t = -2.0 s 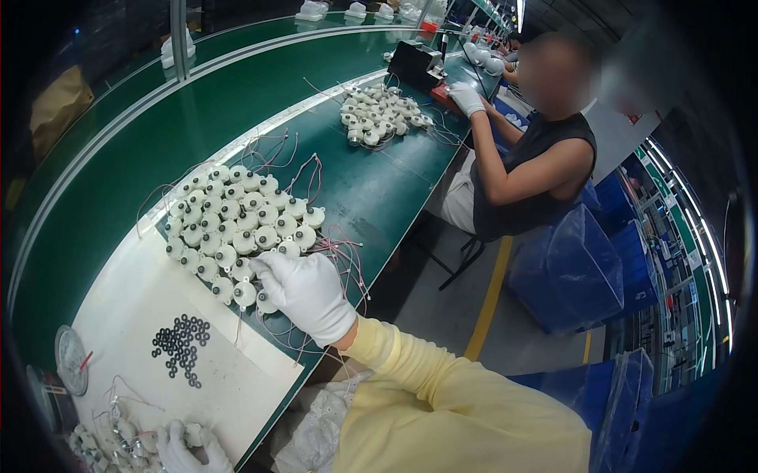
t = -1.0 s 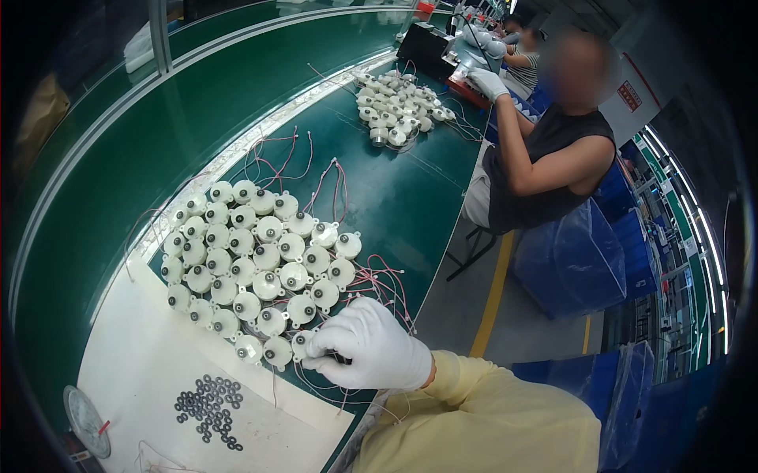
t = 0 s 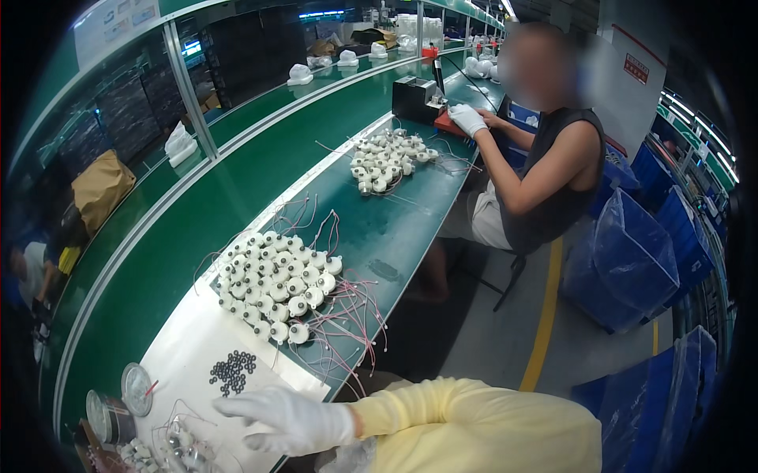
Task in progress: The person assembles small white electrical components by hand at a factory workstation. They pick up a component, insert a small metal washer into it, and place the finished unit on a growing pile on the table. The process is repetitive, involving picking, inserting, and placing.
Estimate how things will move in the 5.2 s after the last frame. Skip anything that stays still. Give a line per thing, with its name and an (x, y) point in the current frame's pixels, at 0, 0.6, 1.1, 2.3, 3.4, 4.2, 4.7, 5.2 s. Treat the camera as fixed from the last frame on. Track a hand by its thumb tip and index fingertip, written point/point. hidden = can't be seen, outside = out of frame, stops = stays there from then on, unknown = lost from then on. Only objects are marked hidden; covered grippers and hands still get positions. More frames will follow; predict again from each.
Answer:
white geared motor with wires: hidden (203, 457) (217, 449) (287, 460) (304, 394) (293, 382) (286, 383) (271, 390)
white geared motor with wires: hidden hidden hidden hidden hidden hidden (196, 461) (225, 465)
white geared motor with wires: hidden hidden hidden hidden (171, 396) (195, 382) (181, 438) (181, 438)
left hand: (204, 448)/(180, 444) (222, 453)/(197, 442) (240, 447)/(201, 441) (167, 417)/(170, 436) (175, 392)/(163, 392) (195, 382)/(185, 385) (190, 463)/(175, 449) (241, 463)/(225, 453)
right hand: (248, 440)/(218, 402) (216, 463)/(192, 444) (214, 431)/(201, 433) (274, 451)/outside (304, 409)/(285, 390) (281, 392)/(293, 381) (281, 388)/(280, 378) (278, 393)/(259, 384)

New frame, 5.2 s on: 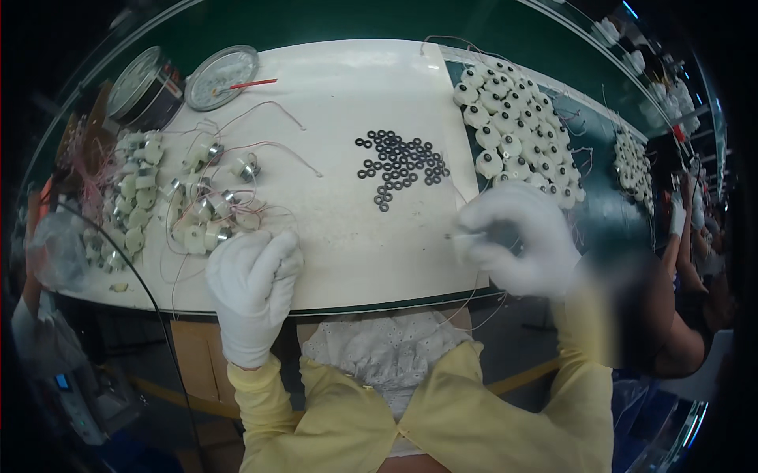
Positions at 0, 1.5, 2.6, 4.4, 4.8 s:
white geared motor with wires: (476, 240) (425, 204) (423, 225) (525, 208) (543, 206)
white geared motor with wires: (267, 251) (275, 257) (282, 258) (256, 259) (257, 260)
left hand: (289, 262)/(286, 237) (293, 263)/(285, 237) (289, 266)/(280, 239) (248, 254)/(247, 230) (250, 255)/(253, 229)
right hand: (474, 249)/(474, 221) (431, 212)/(409, 199) (425, 230)/(416, 212) (541, 217)/(551, 178) (528, 234)/(551, 216)

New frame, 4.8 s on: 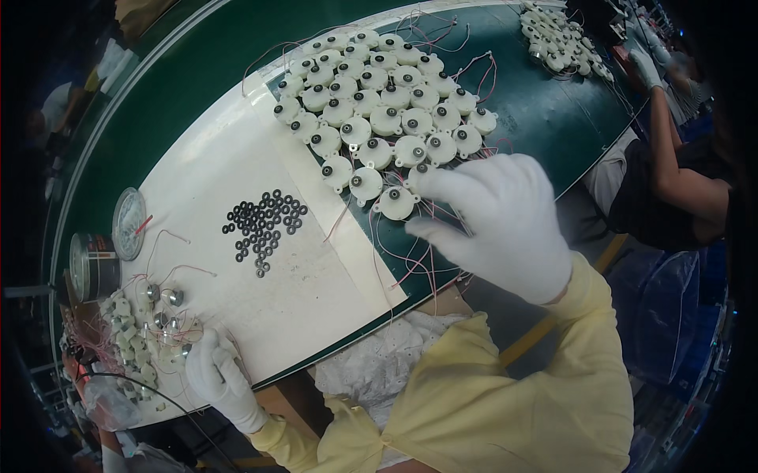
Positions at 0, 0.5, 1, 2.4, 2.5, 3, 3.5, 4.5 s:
white geared motor with wires: (223, 352) (225, 353) (206, 386) (511, 280) (522, 278) (438, 300) (376, 328) (297, 258)
left hand: (216, 351)/(207, 332) (212, 354)/(199, 333) (210, 423)/(173, 391) (302, 379)/(281, 359) (232, 370)/(194, 362) (160, 286)/(146, 269) (169, 295)/(161, 290) (215, 319)/(185, 304)
right hand: (425, 219)/(434, 187) (412, 201)/(430, 184) (408, 204)/(426, 182) (549, 249)/(494, 240) (553, 234)/(500, 229) (446, 245)/(367, 274) (369, 330)/(344, 297) (287, 259)/(285, 250)

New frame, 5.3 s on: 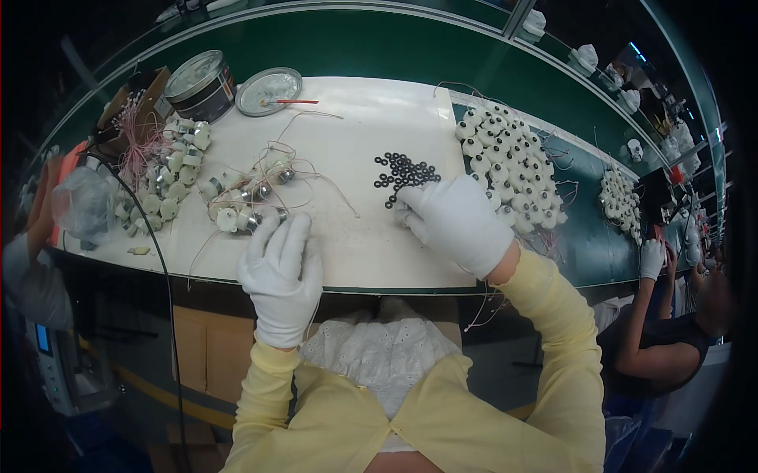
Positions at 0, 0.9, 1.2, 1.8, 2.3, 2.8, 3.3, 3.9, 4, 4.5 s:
white geared motor with wires: (409, 213) (517, 253) (576, 239) (553, 236) (543, 236) (536, 230) stops
white geared motor with wires: (282, 225) (305, 241) (298, 243) (285, 245) (292, 241) (233, 225) (424, 299) (546, 284) (547, 289) (421, 259)
left hand: (303, 248)/(302, 216) (314, 243)/(310, 203) (305, 242)/(303, 208) (299, 240)/(299, 217) (292, 232)/(295, 200) (211, 215)/(202, 181) (408, 296)/(405, 225) (199, 176)/(191, 184) (207, 170)/(199, 188) (222, 167)/(209, 175)
right hand: (404, 218)/(411, 209) (520, 242)/(488, 228) (587, 242)/(555, 228) (546, 241)/(551, 221) (539, 236)/(544, 220) (543, 232)/(546, 214) (443, 315)/(486, 255) (581, 296)/(529, 255) (580, 291)/(532, 259) (413, 262)/(426, 245)

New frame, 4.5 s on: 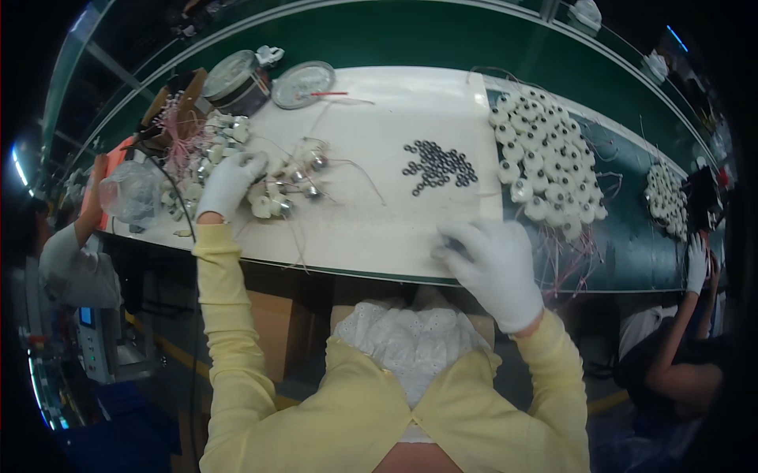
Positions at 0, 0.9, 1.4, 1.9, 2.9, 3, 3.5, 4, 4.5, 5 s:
white geared motor with wires: (450, 248) (454, 212) (448, 212) (437, 208) (462, 218) (481, 224) (449, 207) (442, 207) (448, 246) (483, 232)
white geared motor with wires: (253, 163) (194, 139) (199, 60) (184, 32) (377, 244) (373, 240) (392, 250) (404, 266) (398, 267) (378, 259)
left hand: (266, 154)/(256, 161) (199, 133)/(197, 118) (185, 66)/(197, 67) (144, 28)/(162, 30) (386, 242)/(383, 251) (389, 248)/(385, 244) (394, 254)/(400, 234) (399, 257)/(401, 243) (397, 260)/(398, 246) (393, 254)/(398, 239)
right hand: (442, 250)/(455, 234) (454, 213)/(452, 193) (437, 215)/(442, 197) (430, 215)/(434, 196) (451, 220)/(455, 203) (471, 230)/(472, 209) (450, 213)/(452, 196) (438, 215)/(444, 195) (438, 256)/(455, 238) (495, 223)/(499, 216)

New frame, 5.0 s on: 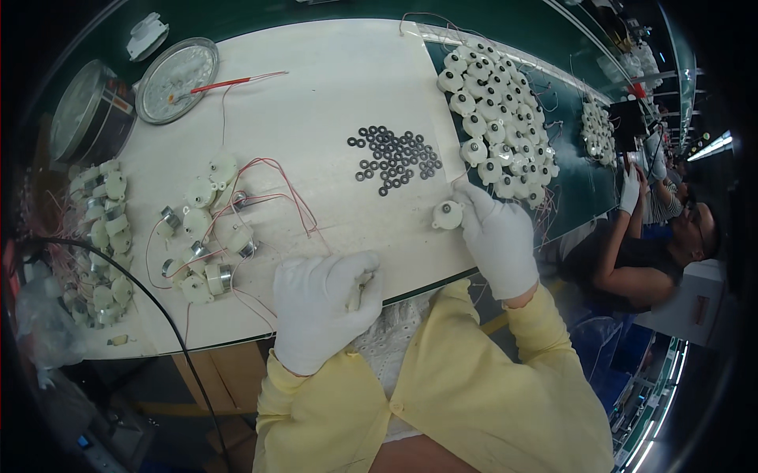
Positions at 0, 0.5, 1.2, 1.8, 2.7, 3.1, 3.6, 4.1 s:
white geared motor with wires: (448, 215) (450, 215) (548, 206) (547, 199) stops
white geared motor with wires: (358, 293) (347, 294) (328, 289) (313, 288) (341, 277) (395, 347) (423, 256) (449, 292)
white geared motor with wires: (224, 168) (224, 168) (224, 168) (224, 168) (224, 168) (224, 168) (231, 158) (237, 151)
left hand: (366, 276)/(372, 264) (359, 275)/(365, 263) (342, 272)/(345, 261) (328, 271)/(332, 261) (353, 261)/(350, 260) (431, 343)/(424, 352) (320, 207)/(258, 150) (239, 139)/(221, 155)
right hand: (457, 202)/(459, 193) (442, 232)/(468, 182) (533, 216)/(543, 190) (678, 204)/(699, 185) (658, 124)/(677, 129) (546, 356)/(499, 221) (444, 232)/(371, 215) (456, 317)/(411, 265)

